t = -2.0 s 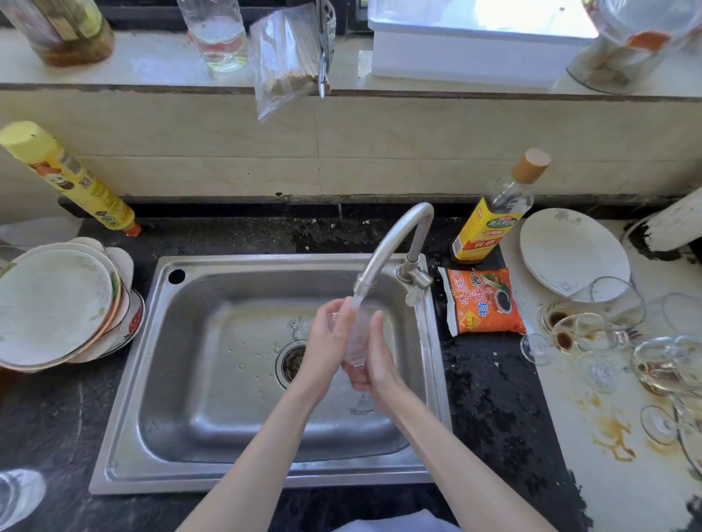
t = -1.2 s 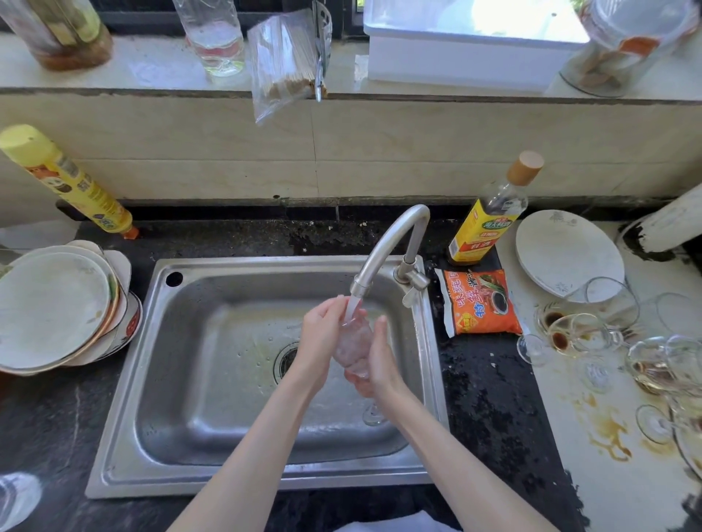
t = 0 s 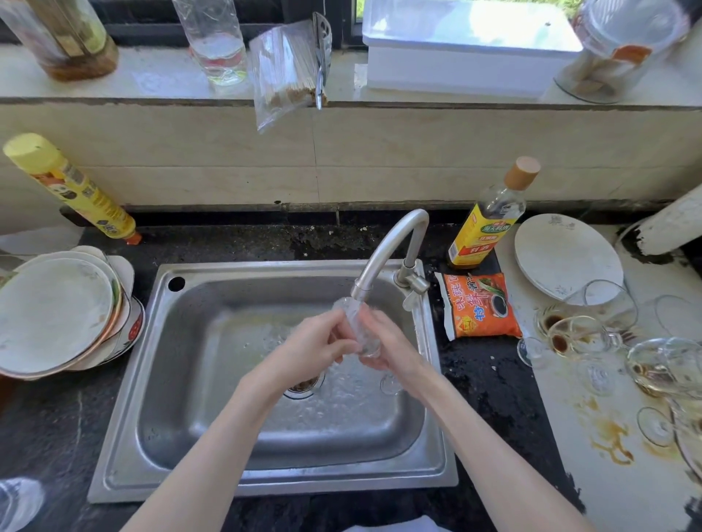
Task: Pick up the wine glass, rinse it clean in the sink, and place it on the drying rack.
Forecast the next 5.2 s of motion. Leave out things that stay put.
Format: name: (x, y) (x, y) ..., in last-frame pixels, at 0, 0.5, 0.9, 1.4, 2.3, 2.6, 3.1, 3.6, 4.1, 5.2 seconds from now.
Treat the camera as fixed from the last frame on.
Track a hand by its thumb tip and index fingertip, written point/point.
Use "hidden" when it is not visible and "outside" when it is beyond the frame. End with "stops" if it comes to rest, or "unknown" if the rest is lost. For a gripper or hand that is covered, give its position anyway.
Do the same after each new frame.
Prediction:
small clear wine glass: (364, 337) (365, 340) (364, 334) (363, 344) (330, 322) (322, 305) (303, 323) (345, 314) (354, 320) (342, 341)
metal faucet lever handle: (412, 299) (412, 299) (412, 299) (412, 299) (412, 299) (412, 299) (412, 299) (412, 299) (414, 297) (426, 289)
left hand: (358, 344)/(352, 344) (361, 355)/(353, 351) (364, 351)/(353, 343) (376, 360)/(369, 369) (316, 303)/(316, 318) (301, 284)/(305, 300) (274, 316)/(282, 328) (352, 326)/(344, 328) (360, 339)/(349, 341) (352, 344)/(352, 352)
right hand: (358, 304)/(338, 325) (350, 321)/(344, 322) (363, 295)/(340, 314) (367, 300)/(336, 341) (342, 332)/(341, 351) (352, 318)/(352, 322) (342, 317)/(337, 312) (384, 329)/(371, 333) (411, 312)/(403, 307) (370, 345)/(347, 361)

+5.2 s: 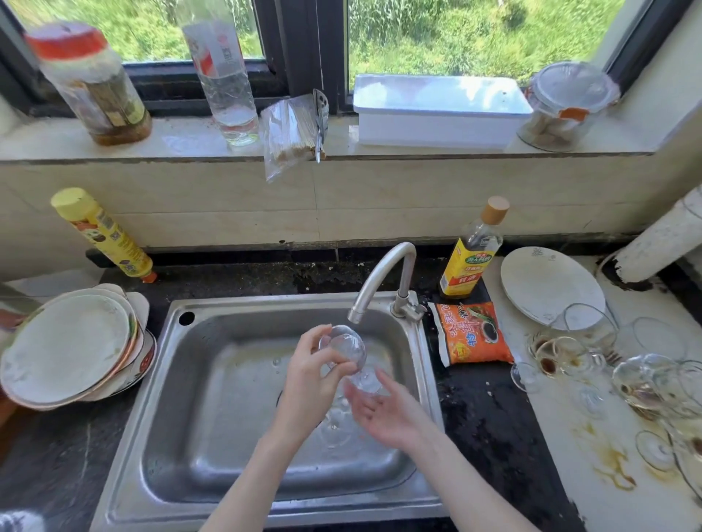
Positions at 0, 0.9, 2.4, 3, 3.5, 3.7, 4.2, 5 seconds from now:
small clear wine glass: (341, 362) (371, 386) hidden hidden hidden hidden hidden hidden
left hand: (351, 366)/(350, 372) (368, 408)/(351, 362) unknown
right hand: (367, 369)/(347, 385) (374, 365)/(368, 366) unknown

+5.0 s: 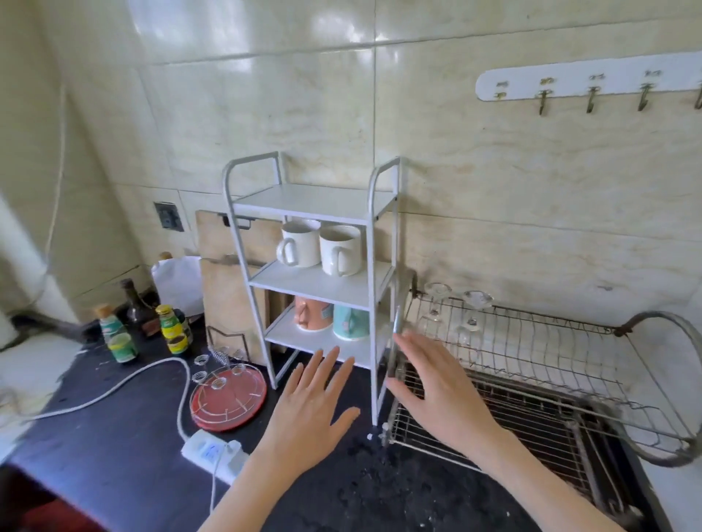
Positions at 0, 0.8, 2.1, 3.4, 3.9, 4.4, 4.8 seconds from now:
left hand: (353, 411)/(342, 372) outside outside outside outside outside outside
right hand: (383, 375)/(391, 325) outside outside outside outside outside outside

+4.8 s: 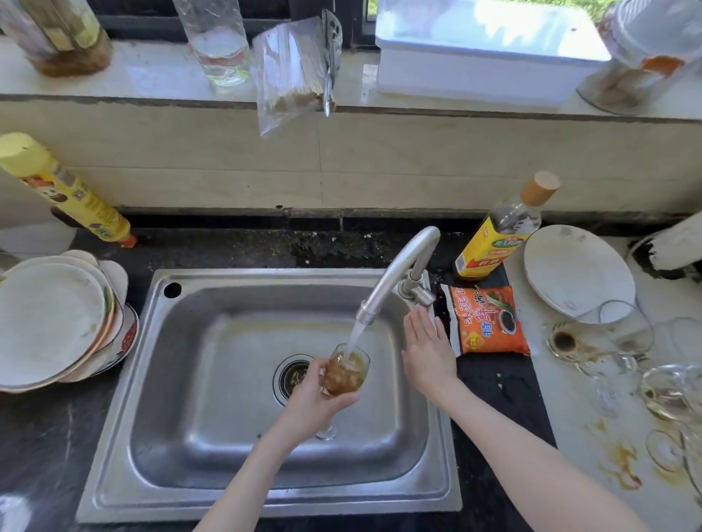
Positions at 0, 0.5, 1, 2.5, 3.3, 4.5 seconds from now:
small clear wine glass: (342, 378) (341, 393) (348, 405) (349, 394) (360, 378) (352, 379)
left hand: (358, 398)/(337, 365) (358, 396)/(341, 394) (365, 390)/(359, 405) (353, 377)/(358, 376) (342, 367)/(340, 352) (341, 327)/(355, 333)
right hand: (408, 347)/(411, 310) (378, 361)/(378, 356) (366, 387)/(359, 384) (361, 360)/(331, 386) (379, 345)/(350, 368) (366, 353)/(340, 374)

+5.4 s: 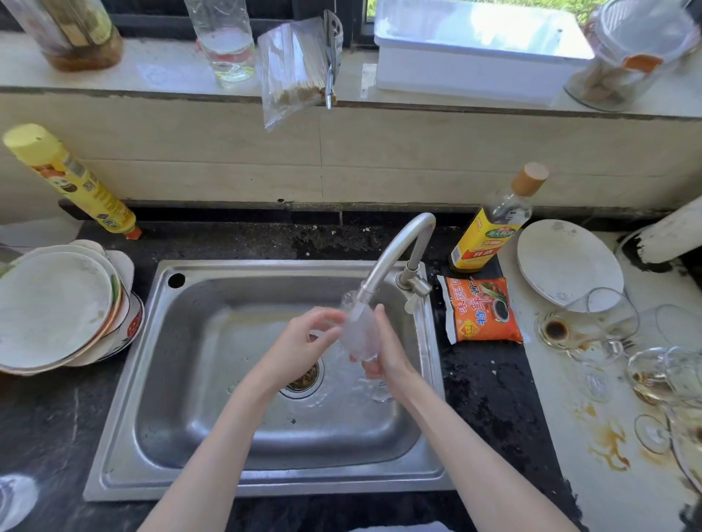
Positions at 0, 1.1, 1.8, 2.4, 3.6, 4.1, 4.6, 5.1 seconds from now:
small clear wine glass: (362, 340) (367, 349) (364, 358) (360, 355) (368, 344) (362, 337) (366, 359) (356, 347)
left hand: (341, 328)/(354, 319) (355, 366)/(351, 358) (353, 381)/(361, 380) (356, 361)/(352, 364) (354, 361)/(347, 360) (361, 354)/(349, 354) (355, 350)/(348, 354) (352, 318)/(345, 321)
right hand: (381, 302)/(342, 322) (370, 303)/(333, 335) (364, 307)/(335, 355) (342, 323)/(334, 340) (371, 301)/(333, 333) (372, 306)/(337, 327) (376, 319)/(332, 344) (371, 327)/(339, 358)

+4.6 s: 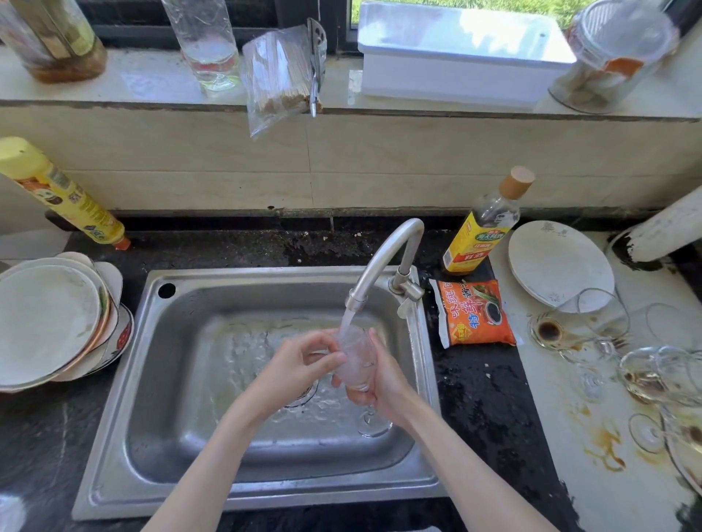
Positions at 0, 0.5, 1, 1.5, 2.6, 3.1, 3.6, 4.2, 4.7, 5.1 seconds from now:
small clear wine glass: (358, 366) (348, 355) (340, 340) (314, 319) (350, 339) (348, 337) (349, 330) (348, 332) (362, 347) (369, 352)
metal faucet lever handle: (405, 306) (405, 306) (405, 306) (405, 306) (405, 306) (405, 306) (413, 298) (422, 293) stops
left hand: (345, 358)/(339, 362) (342, 326)/(336, 328) (319, 298)/(334, 319) (287, 286)/(301, 299) (372, 359)/(354, 313) (369, 358)/(352, 315) (370, 348)/(351, 305) (369, 352)/(349, 314) (377, 374)/(355, 332) (364, 380)/(337, 341)
right hand: (367, 325)/(324, 352) (362, 333)/(331, 366) (349, 345)/(338, 360) (351, 322)/(341, 334) (392, 329)/(374, 334) (396, 318)/(390, 318) (419, 298)/(401, 302) (391, 350)/(372, 363) (376, 341)/(367, 344) (385, 333)/(386, 336)

